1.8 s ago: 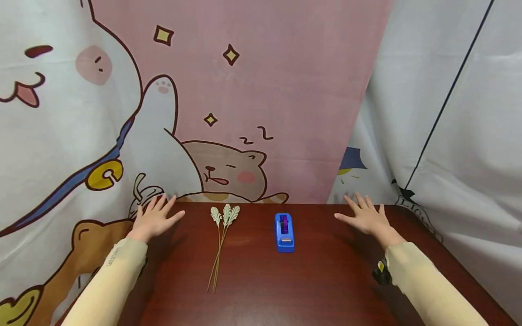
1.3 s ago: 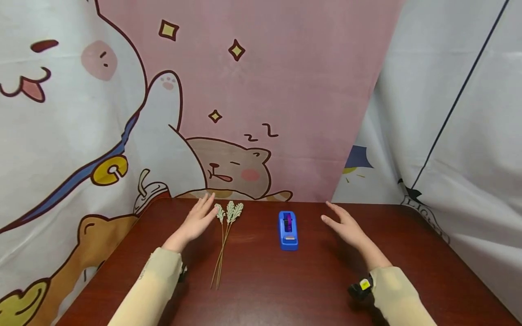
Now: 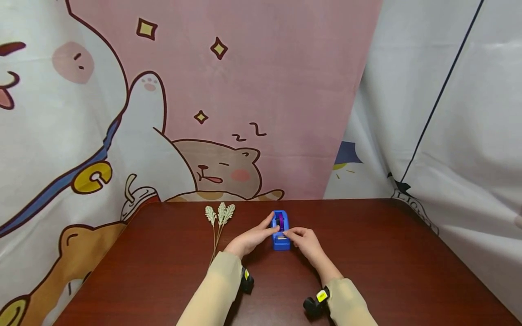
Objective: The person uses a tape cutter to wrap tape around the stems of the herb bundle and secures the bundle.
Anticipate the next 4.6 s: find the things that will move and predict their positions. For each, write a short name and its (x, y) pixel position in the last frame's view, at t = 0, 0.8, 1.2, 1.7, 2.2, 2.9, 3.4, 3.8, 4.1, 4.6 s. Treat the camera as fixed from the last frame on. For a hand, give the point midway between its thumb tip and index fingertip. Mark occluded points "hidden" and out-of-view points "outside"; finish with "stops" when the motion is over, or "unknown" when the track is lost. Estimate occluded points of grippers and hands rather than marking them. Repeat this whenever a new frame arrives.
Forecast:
right hand: (291, 234) (287, 236) (287, 236) (287, 235) (287, 234) (288, 235) (287, 236) (288, 241) (288, 243) (288, 246)

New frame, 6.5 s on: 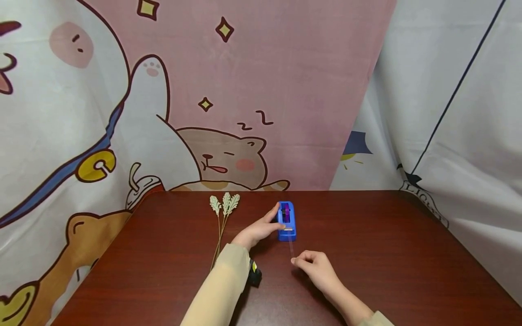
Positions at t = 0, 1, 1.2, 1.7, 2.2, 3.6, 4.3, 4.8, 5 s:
dried herb bundle with pale heads: (222, 228) (222, 228) (222, 228) (222, 228) (222, 228) (220, 231) (218, 229) (210, 221) (204, 211)
right hand: (300, 265) (300, 276) stops

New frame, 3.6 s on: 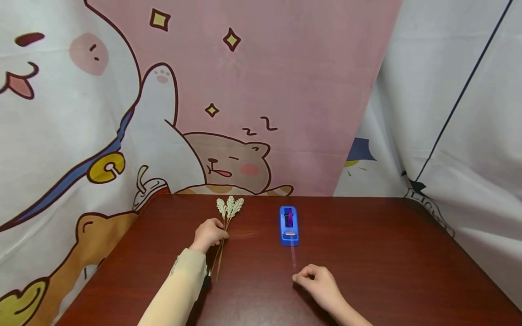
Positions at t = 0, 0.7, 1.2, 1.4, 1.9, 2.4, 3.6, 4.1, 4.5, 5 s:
dried herb bundle with pale heads: (223, 234) (221, 232) (214, 224) (208, 213) (205, 227) (205, 262) (293, 262) (302, 258) (303, 263) (303, 265)
left hand: (230, 234) (228, 235) (222, 223) (217, 214) (210, 228) (209, 265) (288, 268) (295, 263) (296, 268) (296, 269)
right hand: (300, 280) (300, 281) (300, 280) (300, 280) (300, 280) (301, 278) (297, 266) (298, 274) stops

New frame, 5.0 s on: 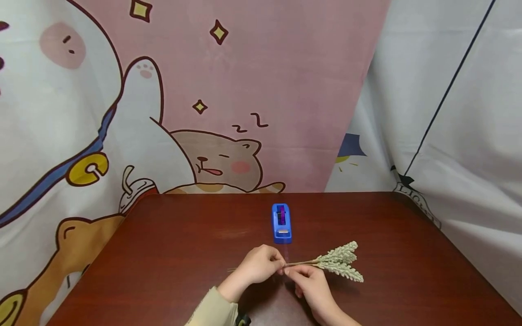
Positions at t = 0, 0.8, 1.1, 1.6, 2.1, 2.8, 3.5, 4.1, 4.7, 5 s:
right hand: (290, 273) (290, 271) (290, 269) (290, 266) (291, 265) (290, 268) (291, 268) (302, 262) (305, 267) (306, 269)

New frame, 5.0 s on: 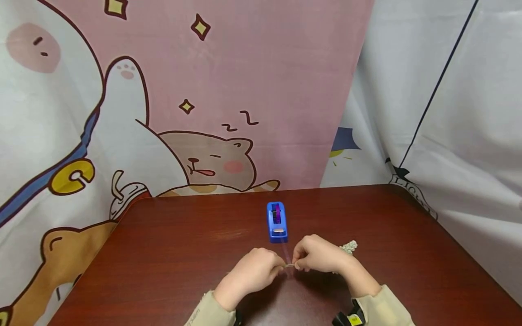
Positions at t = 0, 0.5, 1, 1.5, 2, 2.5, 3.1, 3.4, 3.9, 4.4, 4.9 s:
left hand: (287, 272) (286, 269) (285, 271) (286, 272) (287, 271) (287, 270) (287, 268) (281, 269) (282, 270) (283, 266) (281, 263)

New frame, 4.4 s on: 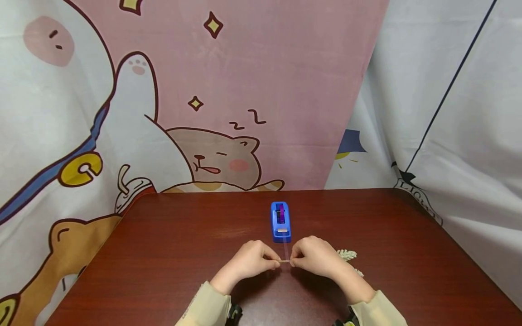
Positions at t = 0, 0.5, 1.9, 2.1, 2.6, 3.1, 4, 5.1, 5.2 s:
left hand: (286, 266) (285, 263) (283, 262) (283, 262) (284, 259) stops

